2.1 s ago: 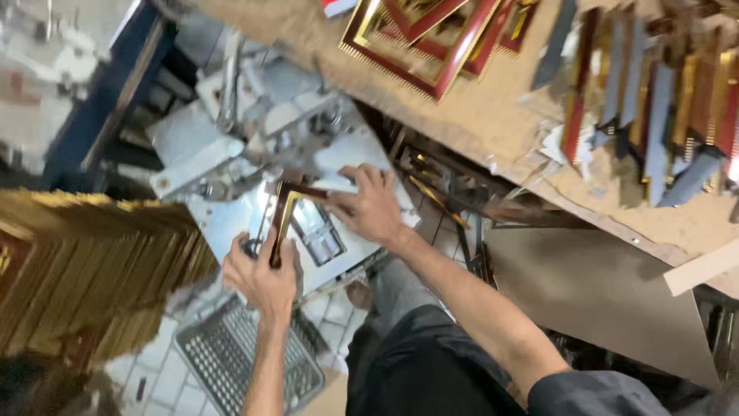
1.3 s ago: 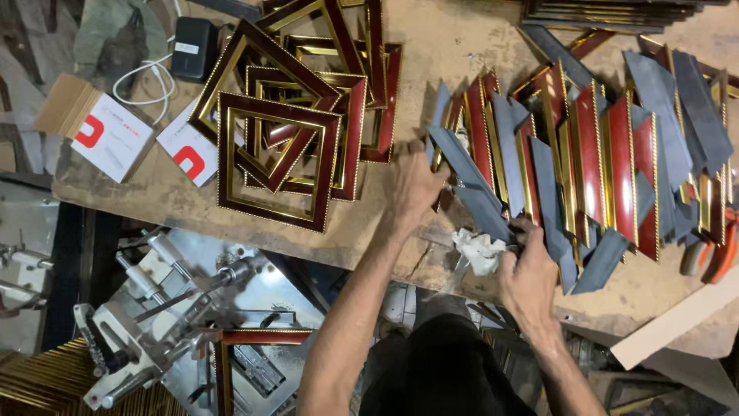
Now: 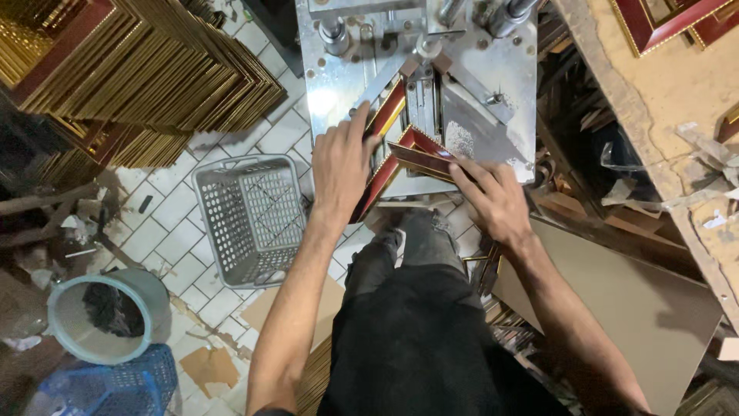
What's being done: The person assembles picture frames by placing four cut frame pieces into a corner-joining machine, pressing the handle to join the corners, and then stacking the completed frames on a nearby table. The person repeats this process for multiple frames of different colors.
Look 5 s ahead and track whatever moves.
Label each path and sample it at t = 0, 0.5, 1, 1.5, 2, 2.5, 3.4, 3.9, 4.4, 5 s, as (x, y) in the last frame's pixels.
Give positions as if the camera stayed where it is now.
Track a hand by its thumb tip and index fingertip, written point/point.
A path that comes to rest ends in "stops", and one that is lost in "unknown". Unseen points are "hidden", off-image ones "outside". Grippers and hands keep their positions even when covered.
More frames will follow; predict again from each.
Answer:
red and gold picture frame: (406, 139) (406, 139) (406, 139) (485, 201) (422, 150) (424, 207) (426, 155) (467, 208) outside outside
red and gold moulding strip: (382, 118) (394, 95) (394, 93) (366, 246) hidden hidden hidden hidden hidden hidden
red and gold moulding strip: (430, 164) (450, 99) (448, 96) (393, 155) hidden hidden hidden hidden hidden hidden
left hand: (378, 139)/(365, 112) (387, 128)/(382, 105) (387, 125)/(383, 103) (373, 175)/(366, 158) (390, 125)/(383, 108) (381, 124)/(363, 96) (390, 115)/(375, 100) (357, 180)/(326, 170) (508, 152)/(484, 139) (550, 92)/(503, 73)
right hand: (471, 194)/(459, 167) (458, 122)/(461, 106) (451, 116)/(455, 102) (470, 157)/(471, 134) (452, 117)/(455, 101) (394, 163)/(393, 144) (462, 116)/(490, 132) (454, 280)/(457, 245) (606, 6)/outside (602, 50)/outside

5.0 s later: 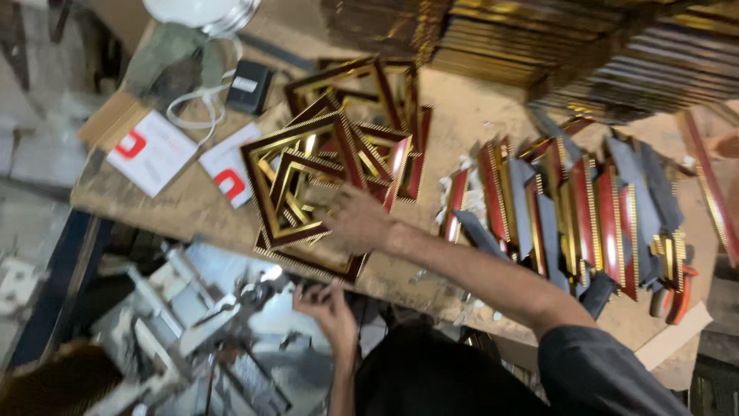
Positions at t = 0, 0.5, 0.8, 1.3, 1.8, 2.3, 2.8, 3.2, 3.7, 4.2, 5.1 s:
red and gold picture frame: (306, 176) (326, 209) (333, 223) (335, 203) (339, 211) (330, 159) (330, 127) (349, 151) hidden hidden hidden
stack of red and gold frames: (341, 162) (341, 162) (341, 162) (341, 162) (348, 188) (338, 151) (345, 133) (351, 155) (368, 183) (372, 217) (405, 223)
left hand: (335, 282)/(301, 284) (310, 283)/(306, 276) (308, 281)/(317, 269) (308, 275)/(303, 263) (296, 289)/(300, 274) (314, 287)/(314, 275) (337, 277)/(315, 271) (354, 254)/(336, 239) (274, 227)/(251, 222) (283, 167)/(267, 168) (298, 143)/(288, 122)
right hand: (346, 237)/(320, 208) (380, 273)/(345, 243) (387, 274)/(353, 253) (396, 243)/(380, 237) (385, 226)/(352, 232) (378, 184)/(360, 179) (380, 155)/(349, 133) (371, 215)/(341, 161) (414, 233)/(370, 168) (408, 250)/(397, 204) (472, 266)/(445, 227)

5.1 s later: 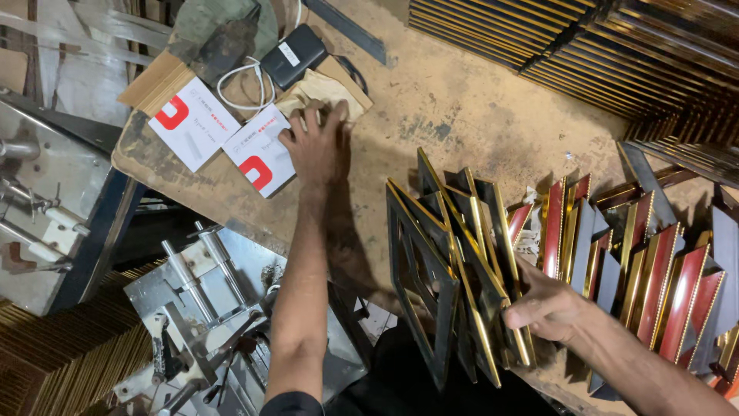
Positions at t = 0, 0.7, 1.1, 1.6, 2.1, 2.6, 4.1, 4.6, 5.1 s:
stack of red and gold frames: (456, 266) (455, 283) (450, 240) (424, 213) (426, 260) (407, 171) (427, 116) (429, 97) (430, 94)
open white and red nail box: (277, 144) (257, 129) stops
dark grey moulding strip: (346, 29) (331, 18) (321, 38) stops
left hand: (350, 131)/(342, 106) (393, 86)/(387, 54) (396, 194)/(367, 156) (338, 202)/(340, 161) (413, 241)/(416, 210) (366, 211)/(355, 185) (370, 104)/(357, 112) (375, 86)/(364, 97) (394, 229)/(388, 207)
right hand: (514, 313)/(489, 251) (524, 320)/(488, 277) (480, 256)/(442, 215) (443, 221)/(425, 210) (471, 260)/(424, 268) (459, 228)/(467, 173) (480, 170)/(488, 165) (472, 149)/(478, 146) (625, 294)/(681, 286)

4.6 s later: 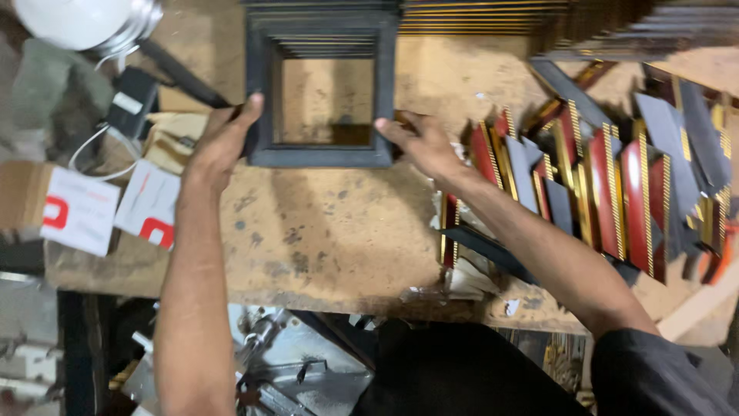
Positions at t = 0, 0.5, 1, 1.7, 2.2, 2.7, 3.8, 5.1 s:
crumpled white paper scrap: (470, 280) (470, 280) (442, 306) hidden hidden hidden hidden hidden
red and gold picture frame: hidden hidden hidden hidden (291, 393) (260, 361) (256, 380) (243, 390)
red and gold moulding strip: hidden hidden hidden (542, 161) (403, 298) (279, 364) (297, 397) hidden
left hand: (259, 100)/(261, 112) (321, 242)/(306, 223) (452, 321)/(456, 310) (452, 253)/(456, 241) outside/(287, 407) (270, 399)/(255, 395) outside/(260, 412) outside
right hand: (379, 125)/(395, 115) (576, 214)/(627, 186) (614, 237)/(693, 207) (534, 182)/(558, 171) (433, 303)/(425, 297) (317, 352)/(308, 350) (334, 357)/(328, 354) (306, 372)/(279, 377)

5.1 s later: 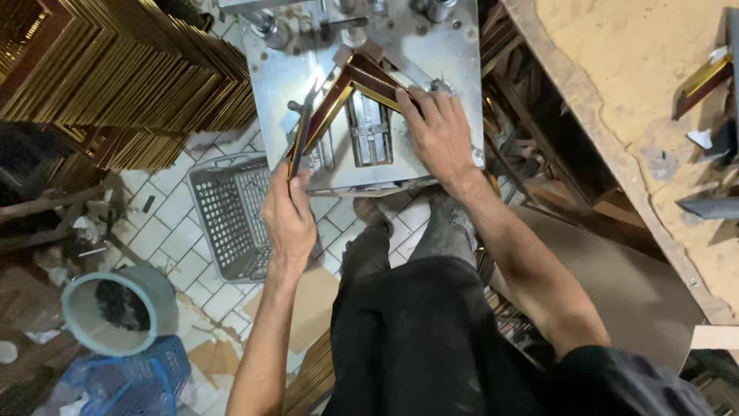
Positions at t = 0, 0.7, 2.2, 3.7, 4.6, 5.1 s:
red and gold picture frame: (352, 72) (352, 72) (377, 135) (375, 141) (578, 17) (592, 3)
red and gold moulding strip: (300, 139) (345, 92) hidden hidden hidden hidden
red and gold moulding strip: (387, 90) (403, 83) hidden hidden hidden hidden
left hand: (298, 182)/(292, 164) (342, 120)/(333, 100) (346, 115)/(336, 103) (350, 97)/(336, 96) (506, 28)/(480, 7) (553, 85)/(552, 49)
right hand: (415, 121)/(403, 90) (414, 108)/(414, 91) (419, 109)/(418, 91) (429, 112)/(441, 109) (675, 84)/(723, 67) (667, 110)/(718, 96)

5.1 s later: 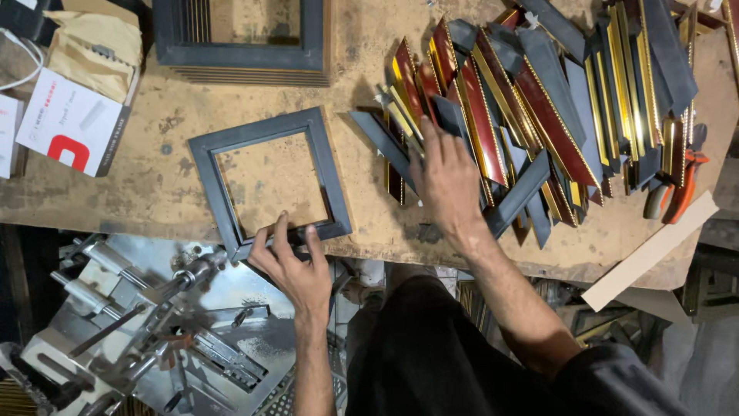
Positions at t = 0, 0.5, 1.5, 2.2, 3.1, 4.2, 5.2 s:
red and gold moulding strip: hidden hidden (203, 375) (189, 344) (193, 365) stops
red and gold moulding strip: hidden (474, 120) (246, 333) (220, 307) (228, 335) stops
red and gold moulding strip: hidden hidden hidden hidden hidden (240, 346) (203, 330)
red and gold moulding strip: hidden hidden hidden hidden hidden (301, 298) (233, 290)
left hand: (311, 230)/(285, 216) (320, 316)/(304, 310) (223, 373)/(202, 370) (215, 347)/(198, 345) (226, 374)/(217, 372) (270, 357)/(248, 356) (222, 345)/(199, 339)
right hand: (411, 155)/(427, 126) (460, 133)/(469, 113) (284, 322)/(270, 317) (253, 302)/(239, 297) (395, 178)/(439, 144) (327, 313)/(312, 294) (258, 298)/(244, 292)

